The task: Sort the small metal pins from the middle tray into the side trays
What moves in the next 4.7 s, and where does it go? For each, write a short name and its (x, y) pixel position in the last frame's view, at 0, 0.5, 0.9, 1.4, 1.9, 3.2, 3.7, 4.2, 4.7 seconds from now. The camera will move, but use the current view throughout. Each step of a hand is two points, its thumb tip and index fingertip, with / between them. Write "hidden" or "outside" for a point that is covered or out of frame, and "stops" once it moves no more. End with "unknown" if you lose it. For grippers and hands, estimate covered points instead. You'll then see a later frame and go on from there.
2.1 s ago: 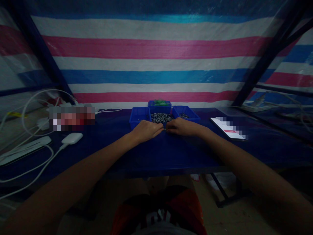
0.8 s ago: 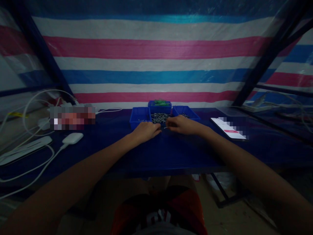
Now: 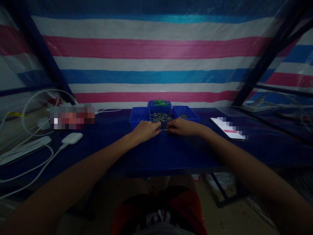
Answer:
small metal pin: (164, 129) (165, 129) (164, 130) (164, 130) (164, 127) (166, 120) hidden hidden hidden
right hand: (169, 131)/(169, 133) (170, 130)/(170, 130) (169, 131)/(168, 131) (171, 131)/(169, 132) (170, 128)/(169, 130) (169, 121)/(167, 121) (167, 130)/(163, 123) (167, 129)/(165, 122) (167, 131)/(162, 128)

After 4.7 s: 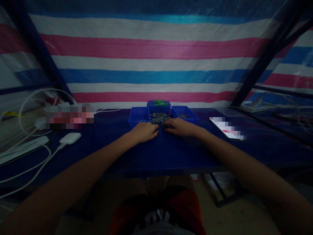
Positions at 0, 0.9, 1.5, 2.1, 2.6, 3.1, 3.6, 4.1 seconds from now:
right hand: (166, 131)/(161, 128) (167, 130)/(161, 128) (168, 130)/(162, 130) (169, 130)/(165, 131) (169, 129)/(161, 128) (164, 131)/(163, 130) (163, 133)/(162, 130) (169, 118)/(167, 116)

